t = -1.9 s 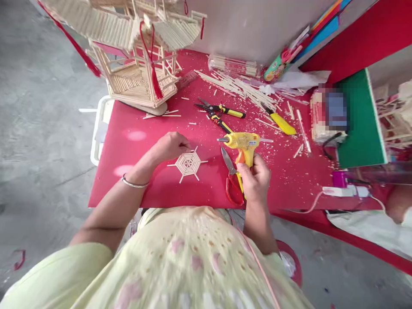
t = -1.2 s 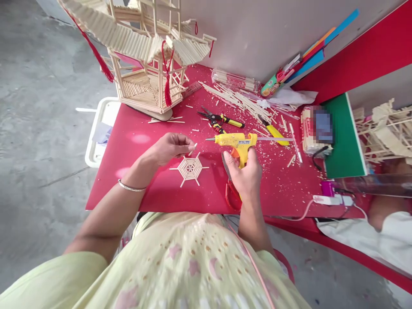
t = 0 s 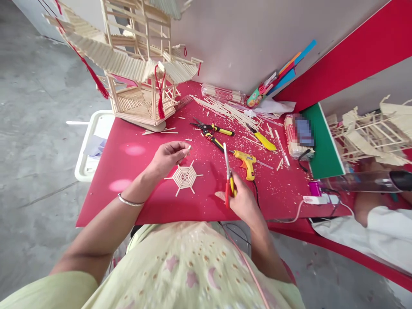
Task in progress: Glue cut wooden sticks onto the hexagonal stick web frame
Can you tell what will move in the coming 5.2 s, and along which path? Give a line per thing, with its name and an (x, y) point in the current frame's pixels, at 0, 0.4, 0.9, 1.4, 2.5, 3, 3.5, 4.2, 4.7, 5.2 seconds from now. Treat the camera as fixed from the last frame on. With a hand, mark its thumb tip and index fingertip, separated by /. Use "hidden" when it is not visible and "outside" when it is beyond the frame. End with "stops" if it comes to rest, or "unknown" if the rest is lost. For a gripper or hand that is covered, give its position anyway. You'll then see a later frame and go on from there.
scissors with red and yellow handles: (229, 176) (197, 157) (194, 156) (194, 158) (195, 156) (199, 159) (198, 160) (195, 157) stops
short wooden stick piece: (188, 149) (184, 145) (182, 146) (184, 147) (181, 145) stops
right hand: (220, 189)/(229, 169) (193, 166)/(200, 149) (188, 166)/(196, 151) (189, 165)/(194, 154) (187, 164)/(196, 150) (193, 168)/(197, 153) (193, 171)/(199, 153) (188, 166)/(196, 151) (189, 166)/(195, 154) (195, 166)/(196, 153)

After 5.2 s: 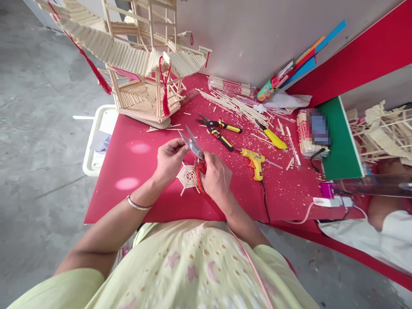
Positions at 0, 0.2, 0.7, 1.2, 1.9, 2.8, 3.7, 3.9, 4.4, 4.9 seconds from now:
yellow hot glue gun: (255, 160) (255, 160) (255, 160) (255, 160) (255, 160) (208, 153) stops
scissors with red and yellow handles: (200, 158) (199, 157) (200, 158) (214, 161) (238, 192) stops
short wooden stick piece: (187, 147) (187, 146) (187, 147) (189, 143) (194, 156) (187, 155) (188, 155) stops
left hand: (194, 146)/(190, 145) (194, 145)/(189, 145) (195, 146)/(189, 146) (194, 145)/(189, 145) (193, 158)/(191, 158) (187, 156)/(186, 158) stops
right hand: (200, 166)/(202, 152) (200, 166)/(202, 151) (201, 164)/(201, 154) (210, 164)/(215, 159) (257, 172)/(262, 166) (211, 163)/(216, 159) (211, 164)/(214, 159) (212, 164)/(215, 159) stops

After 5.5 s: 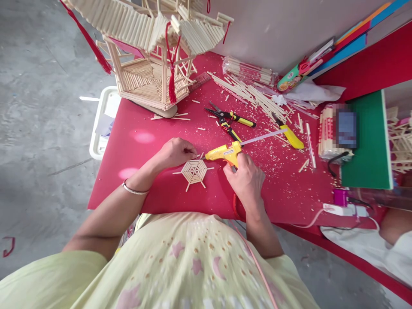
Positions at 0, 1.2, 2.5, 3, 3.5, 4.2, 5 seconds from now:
yellow hot glue gun: (229, 153) (249, 155) (265, 161) stops
right hand: (231, 163)/(236, 160) (240, 161)/(250, 164) (204, 181)/(200, 173) stops

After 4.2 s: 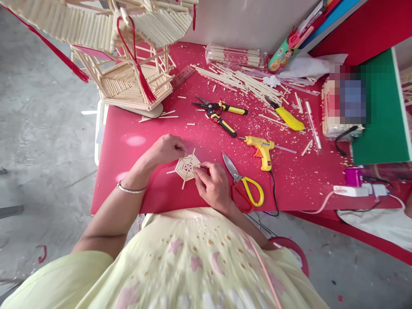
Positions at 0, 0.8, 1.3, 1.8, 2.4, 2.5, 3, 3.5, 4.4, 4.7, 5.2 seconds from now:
left hand: (184, 154)/(185, 155) (184, 154)/(186, 155) (184, 154)/(187, 155) (185, 154)/(186, 156) (185, 154)/(187, 156) (185, 154)/(187, 156) (180, 154)/(182, 156) (180, 154)/(183, 157) (180, 148)/(179, 147) (178, 149)/(176, 148) (173, 170)/(170, 165)
right hand: (198, 176)/(192, 169) (198, 176)/(193, 169) (198, 176)/(193, 169) (198, 176)/(192, 169) (197, 176)/(193, 169) (197, 176)/(193, 170) (197, 176)/(193, 170) (198, 176)/(193, 170) (197, 188)/(194, 183) (223, 193)/(220, 184) (241, 195)/(246, 179)

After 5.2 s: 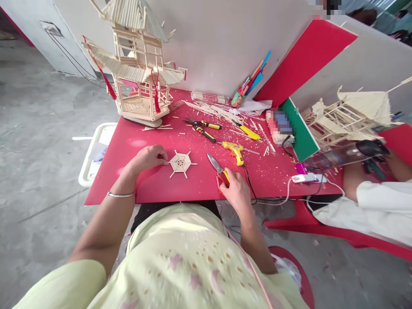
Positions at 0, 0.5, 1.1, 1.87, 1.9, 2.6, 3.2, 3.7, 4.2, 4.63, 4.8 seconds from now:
yellow hot glue gun: (235, 151) (234, 150) (194, 169) (248, 157) stops
hexagonal stick web frame: (180, 162) (181, 160) (177, 144) (184, 157) stops
long wooden stick: hidden hidden hidden hidden hidden hidden (166, 138) (158, 143) (155, 142) (160, 150) (159, 152)
left hand: (169, 163)/(166, 161) (169, 158)/(165, 160) (164, 146)/(161, 148) (170, 141)/(168, 145) (171, 139)/(168, 144) (173, 130)/(173, 139) (171, 137)/(171, 140) (165, 130)/(167, 133) (162, 129)/(165, 131) (174, 147)/(174, 148) (173, 148)/(171, 150)
right hand: (224, 183)/(226, 170) (238, 158)/(246, 153) (205, 171)/(200, 165) (245, 144)/(241, 143) (244, 140)/(240, 141) (228, 110)/(219, 110) (198, 165)/(195, 155) (201, 162)/(194, 158) (155, 158)/(156, 162) (236, 167)/(235, 167) (205, 163)/(201, 160)

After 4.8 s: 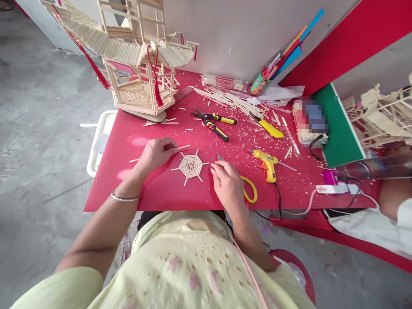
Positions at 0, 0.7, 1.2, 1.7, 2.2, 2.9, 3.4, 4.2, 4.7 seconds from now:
black and yellow cutting pliers: (212, 120) (212, 120) (212, 120) (212, 120) (212, 120) (212, 120) (212, 120) (195, 139) (185, 143)
long wooden stick: (162, 153) (164, 157) (166, 157) (165, 157) (165, 157) (162, 151) (170, 141) (155, 134) (156, 132)
left hand: (178, 149)/(176, 151) (177, 154)/(180, 155) (179, 154)/(182, 157) (179, 154)/(182, 158) (178, 155)/(181, 158) (173, 148)/(175, 149) (171, 144)/(169, 143) (157, 135)/(156, 137) (157, 138)/(156, 139)
right hand: (215, 170)/(210, 165) (210, 171)/(204, 161) (210, 170)/(205, 161) (210, 170)/(205, 161) (209, 170)/(204, 161) (222, 170)/(222, 160) (222, 140)/(225, 116) (202, 155)/(202, 134) (194, 157)/(192, 134)

